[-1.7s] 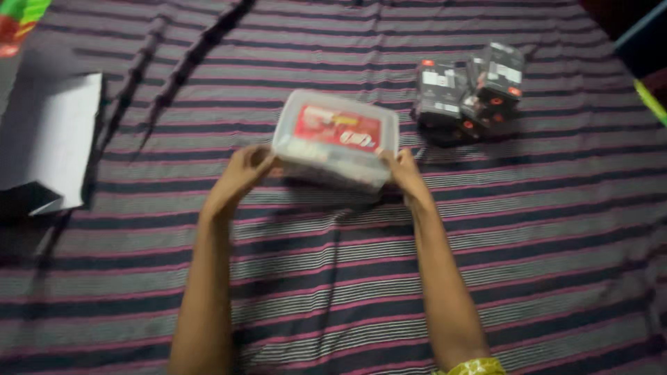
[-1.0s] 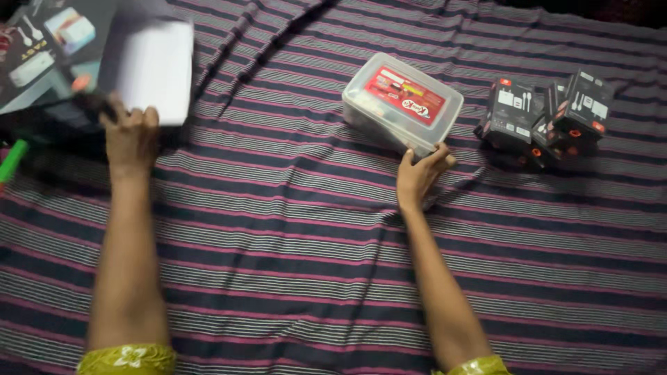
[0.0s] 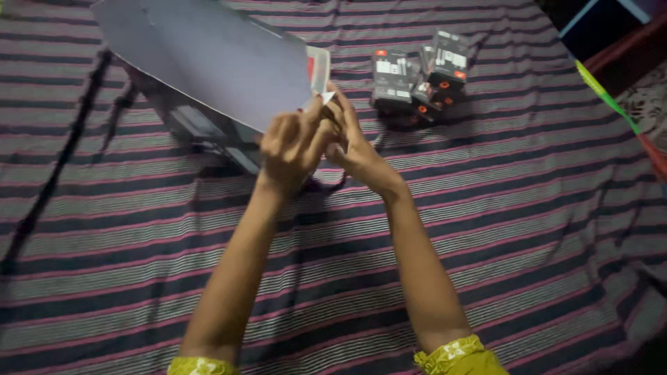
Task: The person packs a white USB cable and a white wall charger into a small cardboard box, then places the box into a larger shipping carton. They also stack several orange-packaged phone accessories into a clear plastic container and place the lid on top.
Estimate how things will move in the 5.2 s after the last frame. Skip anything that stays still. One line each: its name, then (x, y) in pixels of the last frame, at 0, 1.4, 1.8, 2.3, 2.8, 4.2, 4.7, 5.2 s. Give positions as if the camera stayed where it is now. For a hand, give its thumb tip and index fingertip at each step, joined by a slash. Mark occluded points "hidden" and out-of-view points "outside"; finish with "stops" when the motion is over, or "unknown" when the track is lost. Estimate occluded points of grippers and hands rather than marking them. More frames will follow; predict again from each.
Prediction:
large black carton with white interior: (214, 89) (266, 83) (259, 86) (258, 73) (267, 82) (253, 86) (246, 89) (280, 73)
small black charger box: (394, 78) (397, 72) (372, 26) (225, 83) (225, 133) (223, 130) (215, 129) (207, 128)
small black charger box: hidden hidden hidden hidden hidden (278, 84) (224, 132) (236, 119)
left hand: (324, 125)/(319, 119) (184, 132)/(155, 44) (169, 100)/(171, 66) (193, 87)/(199, 68) (217, 103)/(203, 74) (222, 120)/(201, 79) (222, 119)/(202, 84) (202, 116)/(186, 74)
right hand: (321, 152)/(335, 85) (397, 103)/(411, 81) (408, 61)/(454, 37) (242, 70)/(242, 16) (237, 105)/(228, 105) (311, 75)/(321, 23) (221, 113)/(229, 83) (444, 81)/(489, 73)

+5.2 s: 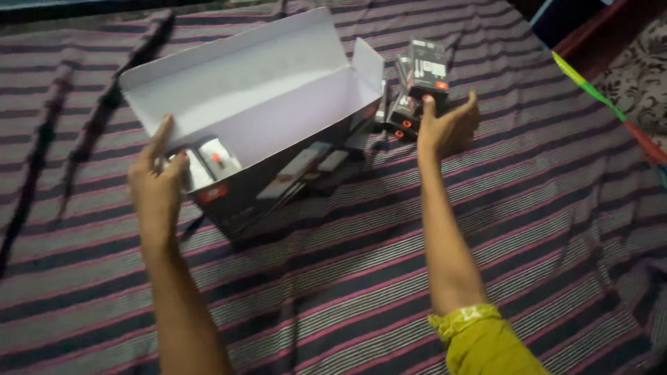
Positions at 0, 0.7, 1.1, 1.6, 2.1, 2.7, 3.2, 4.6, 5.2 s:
small black charger box: (192, 170) (202, 172) (199, 176) (208, 172) (183, 174) stops
small black charger box: (428, 69) (460, 51) (274, 122) (251, 151) hidden hidden hidden hidden hidden
small black charger box: hidden (418, 93) (418, 93) (418, 93) (421, 85) (444, 73) (302, 114) (257, 144) (250, 143)
small black charger box: hidden hidden hidden hidden hidden (416, 101) (416, 101) (419, 96) (371, 55)
left hand: (186, 158)/(166, 116) (195, 156)/(172, 117) (196, 161)/(175, 125) (202, 157)/(183, 122) (270, 150)/(247, 134) (257, 156)/(248, 151) (252, 156)/(233, 107) (275, 152)/(260, 146) (262, 152)/(253, 148)
right hand: (428, 99)/(472, 89) (453, 82)/(486, 65) (323, 150)/(294, 121) (259, 161)/(211, 132) (429, 92)/(463, 70) (443, 84)/(465, 85) (346, 135)/(323, 113) (390, 121)/(418, 99) (411, 106)/(421, 56)

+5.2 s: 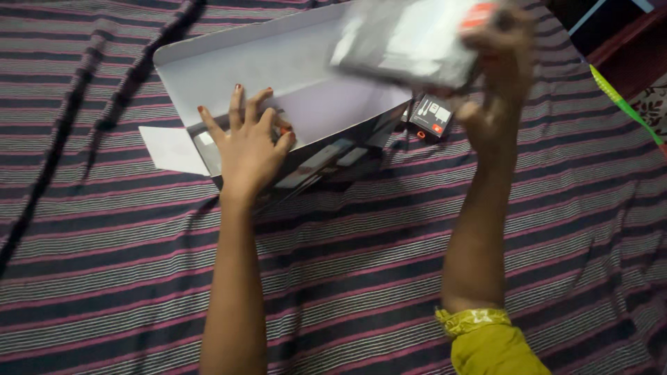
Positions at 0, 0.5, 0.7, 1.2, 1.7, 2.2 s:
large black carton with white interior: (287, 112) (284, 109) (291, 108) (283, 97) (286, 104) (282, 105)
small black charger box: (279, 125) (281, 133) (291, 134) (291, 125) hidden hidden
small black charger box: (415, 44) (320, 101) (316, 122) (316, 112) (318, 112) (314, 122)
small black charger box: (430, 118) (430, 118) (430, 118) (442, 97) (446, 100) (396, 76)
left hand: (289, 135)/(279, 131) (288, 136)/(277, 126) (288, 134)/(284, 118) (279, 131)/(287, 115) (292, 134)/(329, 122) (297, 137)/(317, 127)
right hand: (448, 100)/(465, 49) (348, 129)/(315, 91) (323, 138)/(298, 117) (416, 106)/(454, 92) (470, 94)/(497, 97) (416, 78)/(420, 35)

